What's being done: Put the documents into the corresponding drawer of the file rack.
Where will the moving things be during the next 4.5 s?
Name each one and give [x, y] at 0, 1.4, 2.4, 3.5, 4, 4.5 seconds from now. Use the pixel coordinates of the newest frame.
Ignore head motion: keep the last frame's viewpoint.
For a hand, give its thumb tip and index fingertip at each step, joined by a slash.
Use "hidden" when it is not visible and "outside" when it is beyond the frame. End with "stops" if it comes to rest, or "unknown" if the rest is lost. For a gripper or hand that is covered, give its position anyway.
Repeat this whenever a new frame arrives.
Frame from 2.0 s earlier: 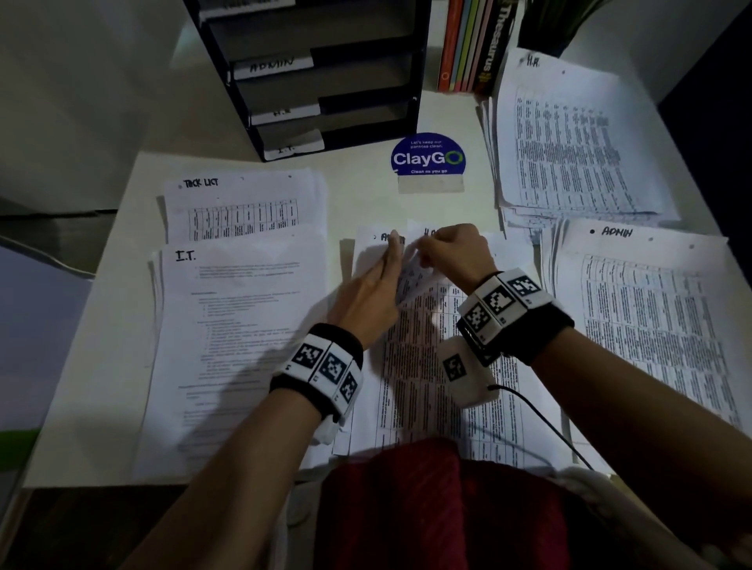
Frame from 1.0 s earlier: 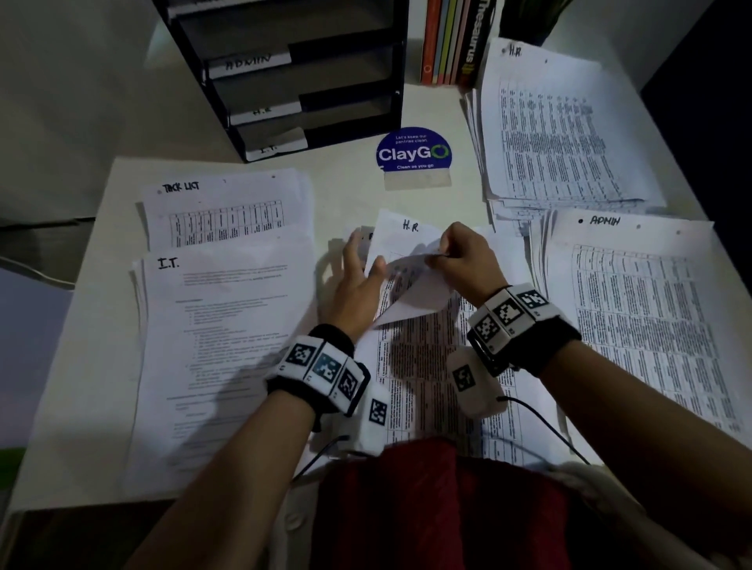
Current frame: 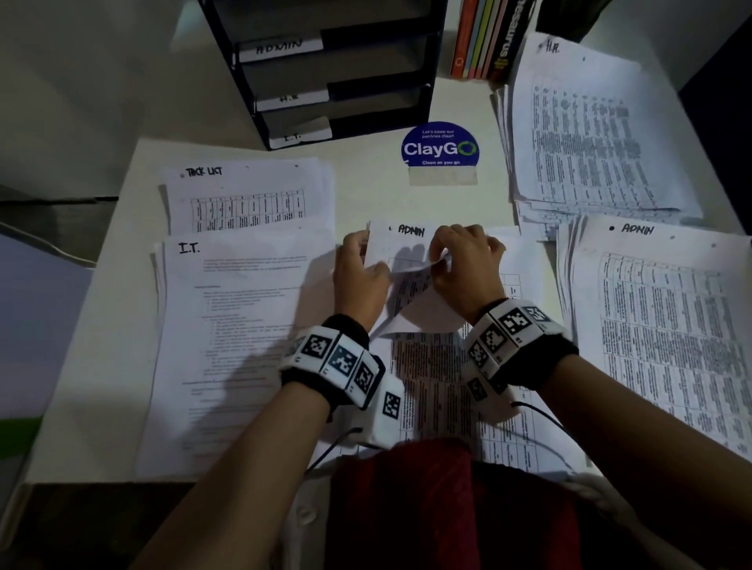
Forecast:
H.R. table sheets: [452, 350] [453, 249] [603, 116] [594, 139] [587, 139] [587, 139]
left hand: [378, 263]/[371, 230] [412, 176]/[404, 170] [477, 263]/[471, 222] [450, 269]/[438, 212] [427, 247]/[422, 232] [381, 247]/[368, 223]
right hand: [439, 259]/[431, 253] [476, 254]/[471, 266] [644, 178]/[640, 182] [600, 161]/[624, 153] [466, 255]/[455, 231] [445, 285]/[442, 246]

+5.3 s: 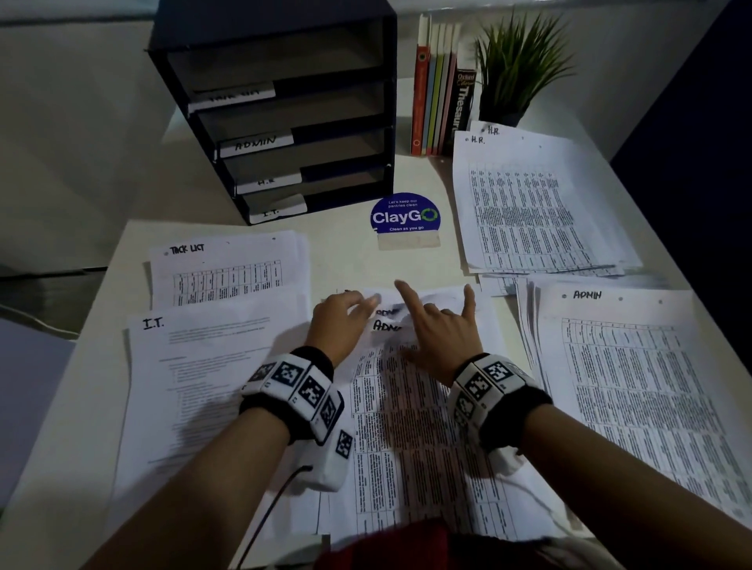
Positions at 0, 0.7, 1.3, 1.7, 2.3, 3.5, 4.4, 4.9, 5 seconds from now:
bunch of ADMIN sheets: [429, 423] [433, 425] [422, 414] [419, 405] [421, 413] [422, 418] stops
left hand: [375, 288]/[374, 305] [349, 305]/[355, 280] [331, 312]/[335, 287] [332, 306]/[337, 297] [348, 326]/[341, 282] [373, 306]/[352, 337] [343, 313]/[341, 295] [353, 321]/[341, 277] [354, 315]/[336, 278]
right hand: [397, 342]/[400, 277] [405, 335]/[398, 288] [385, 328]/[391, 310] [391, 310]/[395, 284] [398, 379]/[396, 355] [398, 352]/[377, 338] [405, 368]/[397, 363] [402, 360]/[390, 349] [404, 361]/[394, 350]

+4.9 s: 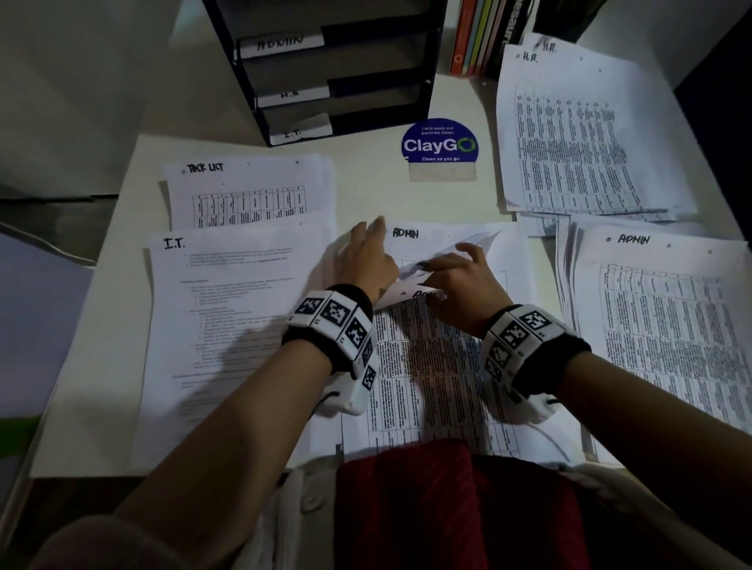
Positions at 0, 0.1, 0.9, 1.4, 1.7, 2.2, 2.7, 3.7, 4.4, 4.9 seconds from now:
bunch of ADMIN sheets: [447, 355] [448, 353] [448, 353] [449, 351] [449, 352] [449, 349] [450, 350] [444, 358] [445, 351] [439, 298]
left hand: [382, 253]/[371, 206] [382, 248]/[364, 208] [392, 267]/[403, 233] [388, 214]/[409, 258] [381, 227]/[371, 228] [373, 211]/[362, 239] [395, 232]/[388, 248] [412, 236]/[400, 232] [396, 250]/[374, 234] [364, 63]/[363, 62]
right hand: [430, 296]/[418, 284] [432, 297]/[422, 286] [433, 296]/[414, 286] [424, 301]/[399, 285] [418, 297]/[404, 282] [414, 293]/[399, 283] [427, 306]/[391, 281] [428, 318]/[397, 278] [434, 304]/[412, 280] [431, 263]/[409, 235]

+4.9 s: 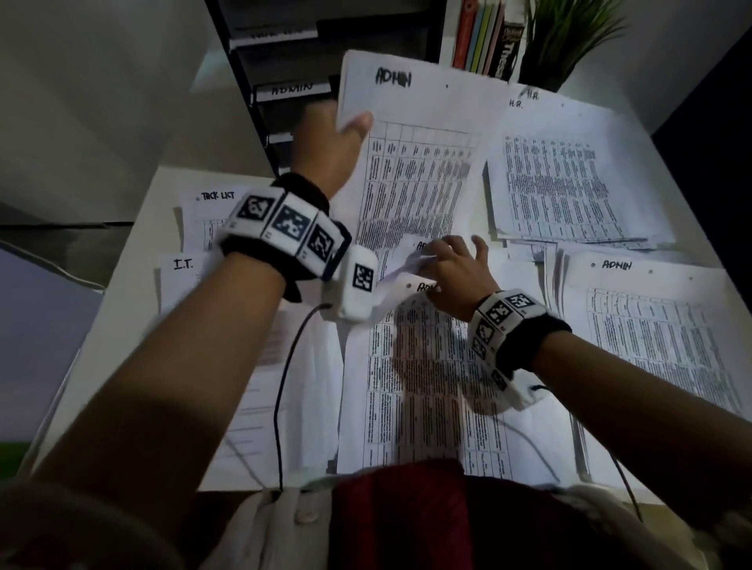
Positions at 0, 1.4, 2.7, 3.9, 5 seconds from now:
bunch of ADMIN sheets: [432, 317] [436, 223] [435, 228] [663, 342] [658, 354]
I.T. text sheets: hidden [448, 387] [448, 387] [448, 387] [456, 362]
left hand: [365, 106]/[364, 106] [400, 53]/[410, 101] [361, 209]/[356, 194] [527, 371]/[498, 302] [411, 308]/[385, 267]
right hand: [426, 285]/[405, 259] [492, 95]/[468, 54] [517, 211]/[536, 182] outside/[751, 379] [440, 331]/[461, 257]

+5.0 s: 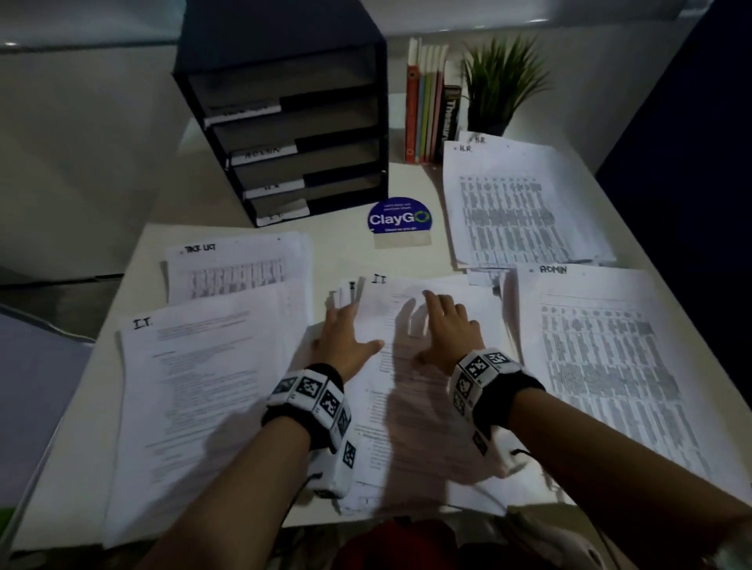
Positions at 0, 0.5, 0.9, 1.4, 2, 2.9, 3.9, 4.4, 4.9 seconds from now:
single ADMIN sheet: hidden hidden hidden hidden [408, 303] [393, 277] [536, 204] [605, 382] [592, 387]
I.T. text sheets: [429, 388] [415, 401] [430, 402] [423, 403] [421, 410] [417, 412] [425, 394] [427, 394] [421, 416]
left hand: [383, 340]/[358, 303] [353, 293]/[355, 290] [362, 296]/[364, 259] [355, 286]/[359, 266] [365, 297]/[357, 286] [346, 262]/[355, 267] [384, 326]/[360, 297] [374, 320]/[370, 312] [361, 325]/[374, 325]
right hand: [412, 359]/[426, 289] [407, 358]/[396, 287] [407, 359]/[411, 278] [389, 307]/[395, 305] [391, 317]/[398, 319] [406, 309]/[396, 304] [617, 224]/[625, 216] [679, 358]/[709, 351] [419, 344]/[411, 295]

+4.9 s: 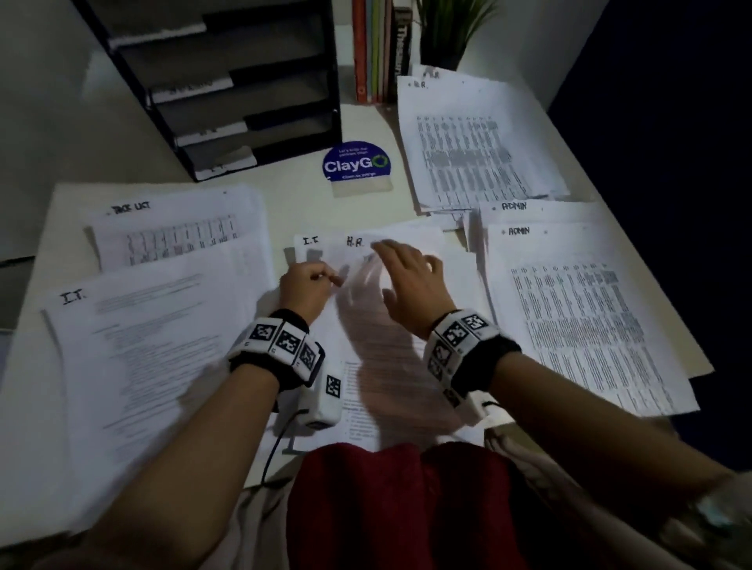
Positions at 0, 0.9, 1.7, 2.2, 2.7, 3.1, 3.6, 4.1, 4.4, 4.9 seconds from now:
I.T. text sheets: [394, 358] [392, 361] [393, 362] [401, 364] [399, 359] [395, 348] [361, 280] [327, 222] [186, 181] [106, 304]
left hand: [324, 276]/[339, 275] [308, 245]/[323, 217] [309, 260]/[314, 244] [302, 250]/[306, 224] [319, 264]/[313, 270] [321, 274]/[303, 268] [176, 89]/[188, 82] [154, 114]/[200, 120] [52, 155]/[51, 144] outside
right hand: [386, 289]/[374, 240] [359, 263]/[348, 256] [352, 289]/[336, 271] [354, 299]/[336, 282] [354, 300]/[332, 279] [371, 274]/[358, 260] [375, 259]/[358, 253] [241, 74]/[228, 42] [128, 11]/outside [224, 264]/[205, 303]

